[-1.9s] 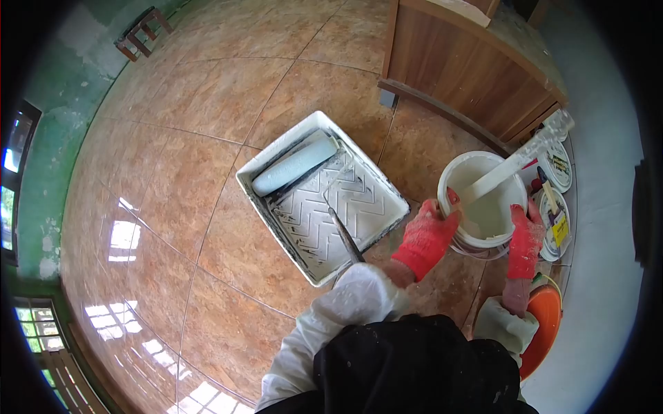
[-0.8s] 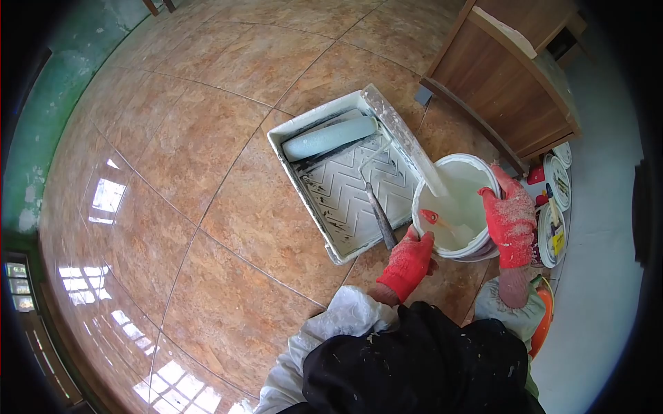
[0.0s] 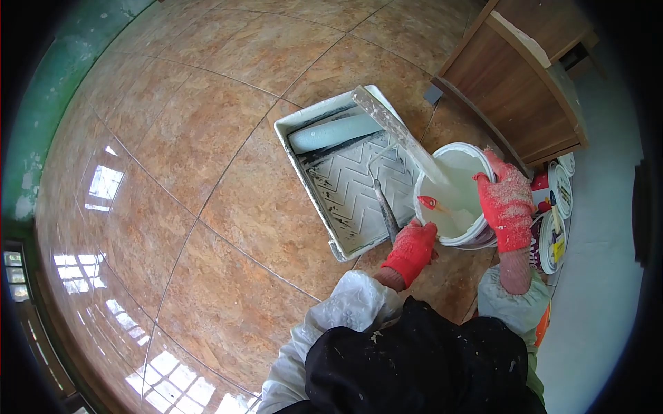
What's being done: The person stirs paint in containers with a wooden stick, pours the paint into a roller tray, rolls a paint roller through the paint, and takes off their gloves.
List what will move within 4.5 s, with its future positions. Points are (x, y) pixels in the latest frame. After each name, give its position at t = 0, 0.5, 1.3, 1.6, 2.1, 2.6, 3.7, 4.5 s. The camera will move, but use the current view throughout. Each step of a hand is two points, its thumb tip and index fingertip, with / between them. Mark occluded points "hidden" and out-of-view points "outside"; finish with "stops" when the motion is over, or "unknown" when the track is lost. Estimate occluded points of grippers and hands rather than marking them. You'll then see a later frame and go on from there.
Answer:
white and purple paint bucket: (457, 197) (455, 187) (439, 156) (430, 128) (412, 103) (399, 102) (365, 97) (385, 99)
wooden stirring stick: (401, 136) (397, 129) (369, 106) (358, 81) (346, 67) (336, 70) (304, 77) (327, 77)
small paintbrush with red-tipped handle: (444, 210) (438, 200) (413, 170) (402, 141) (386, 116) (373, 114) (341, 114) (362, 116)
left hand: (433, 222)/(433, 226) (432, 213)/(431, 222) (420, 195)/(416, 205) (404, 161)/(408, 178) (398, 141)/(396, 149) (379, 130)/(387, 140) (351, 130)/(360, 143) (369, 131)/(377, 146)
right hand: (480, 177)/(489, 153) (477, 166)/(486, 143) (455, 123)/(460, 100) (443, 93)/(447, 71) (418, 69)/(423, 52) (402, 69)/(409, 50) (363, 70)/(369, 47) (388, 72)/(394, 49)

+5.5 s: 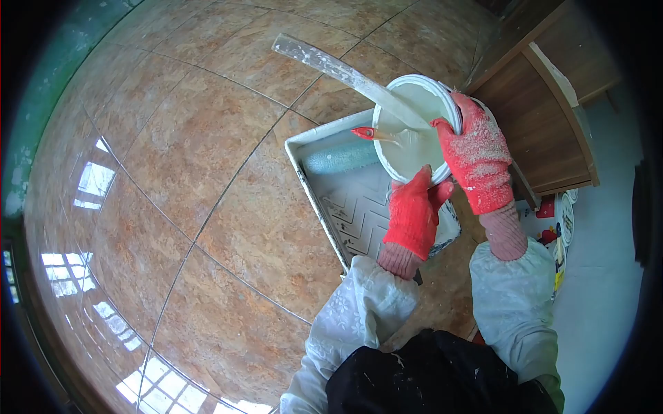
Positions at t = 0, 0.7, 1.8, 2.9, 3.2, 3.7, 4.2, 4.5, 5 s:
white and purple paint bucket: (416, 129) (445, 134) (447, 127) (463, 113) (464, 117) (470, 115) (467, 133) (445, 163) (451, 161)
wooden stirring stick: (352, 80) (368, 47) (338, 108) (335, 127) (335, 130) (344, 138) (350, 130) (368, 83) (482, 127)
small paintbrush with red-tipped handle: (383, 137) hidden hidden hidden hidden hidden hidden (418, 167) (428, 172)
left hand: (425, 166)/(432, 173) (435, 180)/(422, 163) (407, 173)/(413, 172) (413, 174)/(420, 178) (412, 175)/(418, 175) (434, 182)/(435, 179) (436, 188)/(433, 179) (438, 196)/(431, 178) (447, 203)/(435, 182)
right hand: (439, 121)/(453, 93) (386, 98)/(379, 39) (373, 114)/(368, 108) (369, 122)/(366, 115) (374, 125)/(371, 119) (387, 130)/(383, 124) (397, 130)/(389, 124) (399, 125)/(408, 109) (459, 160)/(462, 138)

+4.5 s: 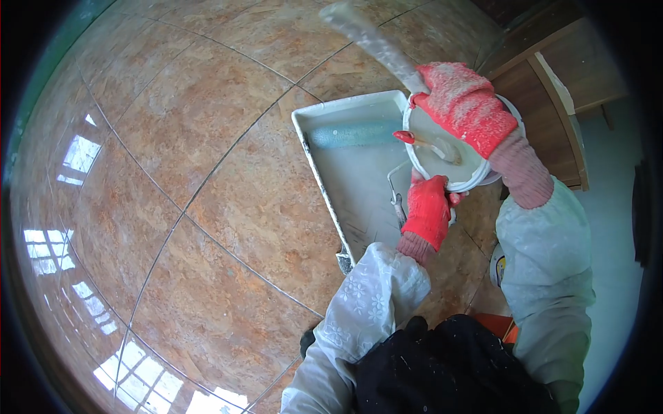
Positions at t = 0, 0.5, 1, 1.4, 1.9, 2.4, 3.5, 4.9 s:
white and purple paint bucket: (453, 145) (453, 145) (469, 155) (469, 144) (394, 116) (383, 132) (429, 140) (506, 237)
wooden stirring stick: (392, 60) (497, 114) (547, 175) (576, 206) (483, 247) (441, 240) (450, 283) (450, 283)
small paintbrush with red-tipped handle: (427, 146) (434, 154) (449, 157) (448, 148) (376, 128) (360, 141) (508, 190) (586, 256)
left hand: (443, 176)/(436, 160) (451, 184)/(440, 164) (464, 194)/(449, 166) (454, 184)/(440, 154) (374, 175)/(359, 139) (367, 194)/(340, 152) (428, 208)/(402, 171) (571, 221)/(567, 215)
right hand: (416, 102)/(424, 90) (470, 139)/(474, 120) (508, 177)/(514, 163) (602, 245)/(609, 233) (485, 242)/(486, 236) (451, 246)/(443, 234) (512, 204)/(515, 181) (588, 271)/(587, 263)

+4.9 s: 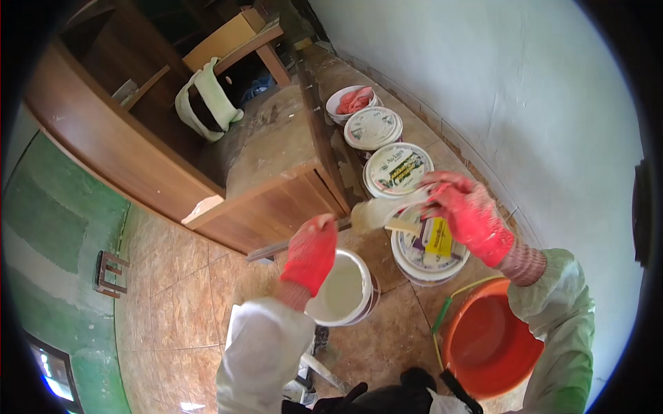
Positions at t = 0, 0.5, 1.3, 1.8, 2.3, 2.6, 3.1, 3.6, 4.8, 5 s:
white and purple paint bucket: (342, 288) (342, 288) (342, 288) (342, 288) (342, 288) (342, 288) (342, 288) hidden (329, 296) (298, 307)
small paintbrush with red-tipped handle: (394, 206) (427, 126) (397, 114) (389, 110) hidden hidden hidden hidden hidden hidden
paint-stained white bucket lid: (372, 127) (375, 126) (352, 93) (353, 95) (358, 103) (358, 103) (358, 106) (371, 127) (366, 142) (366, 142)
left hand: (335, 226)/(331, 226) (361, 137)/(362, 150) (338, 109)/(342, 112) (344, 110)/(345, 113) (350, 117)/(350, 121) (350, 116)/(352, 120) (351, 119)/(351, 122) (364, 136)/(360, 145) (300, 329)/(301, 315) (276, 345)/(269, 328)
right hand: (432, 192)/(422, 185) (458, 123)/(452, 119) (413, 101)/(409, 103) (393, 99)/(395, 96) (393, 108)/(394, 105) (392, 133)/(395, 126) (389, 117)/(392, 119) (394, 120)/(399, 110) (330, 291)/(333, 270) (295, 317)/(286, 287)

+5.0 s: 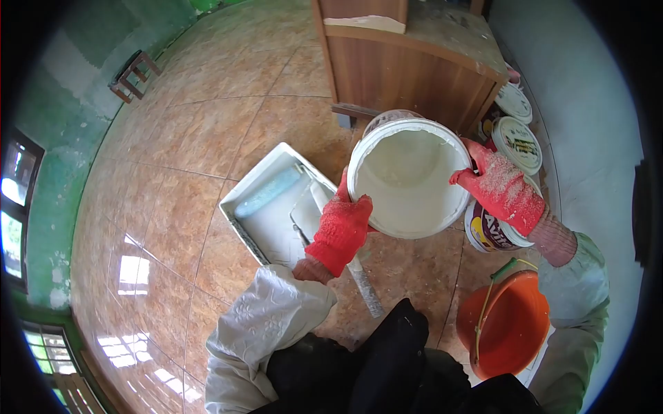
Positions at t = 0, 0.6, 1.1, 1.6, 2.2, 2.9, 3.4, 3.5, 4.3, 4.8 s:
white and purple paint bucket: (409, 176) (195, 179) (200, 196) (219, 184) (215, 200) (196, 273) (198, 269) (200, 267) (191, 248) (190, 177)
wooden stirring stick: (350, 259) (339, 248) (347, 239) (353, 216) (278, 200) (251, 271) (264, 281) (266, 280) (234, 216) (251, 169)
left hand: (370, 199)/(364, 178) (189, 219)/(183, 203) (197, 235)/(194, 223) (213, 218)/(193, 210) (205, 236)/(184, 224) (189, 292)/(177, 278) (183, 279)/(173, 267) (185, 276)/(177, 264) (167, 249)/(163, 243) (174, 187)/(162, 174)
right hand: (453, 176)/(453, 144) (322, 254)/(325, 241) (346, 268)/(348, 234) (379, 263)/(375, 241) (290, 226)/(280, 201) (239, 268)/(251, 259) (258, 287)/(262, 272) (254, 285)/(264, 276) (242, 231)/(242, 211) (241, 191)/(251, 174)

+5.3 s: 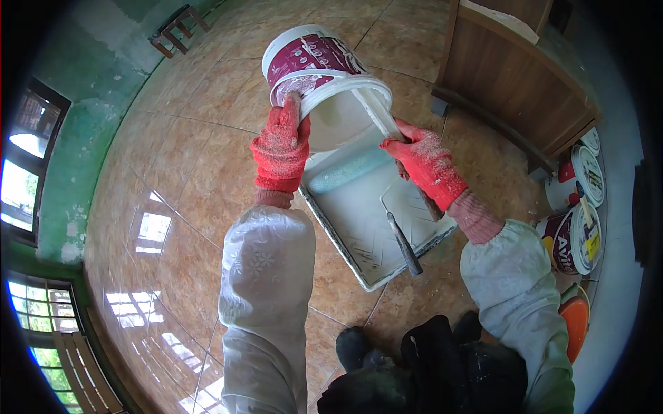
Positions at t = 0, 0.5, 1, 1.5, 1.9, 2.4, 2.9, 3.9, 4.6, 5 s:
white and purple paint bucket: (325, 88) (324, 81) (327, 81) (332, 96) (333, 128) (322, 143) (325, 141) (326, 130) (264, 189) (254, 264)
wooden stirring stick: (394, 137) (386, 141) (389, 143) (397, 136) (398, 127) (397, 151) (430, 183) (383, 152) (330, 150) (260, 234)
left hand: (305, 119)/(296, 95) (321, 122)/(310, 98) (329, 129)/(325, 103) (314, 129)/(311, 105) (299, 130)/(293, 113) (283, 141)/(275, 127) (290, 132)/(282, 119) (288, 118)/(281, 107) (215, 185)/(216, 183) (211, 261)/(216, 260)
right hand: (383, 146)/(384, 126) (376, 147)/(378, 127) (380, 153)/(383, 130) (390, 148)/(394, 129) (413, 134)/(417, 128) (421, 165)/(420, 153) (483, 198)/(460, 163) (400, 153)/(402, 143) (379, 158)/(348, 135) (280, 231)/(294, 215)

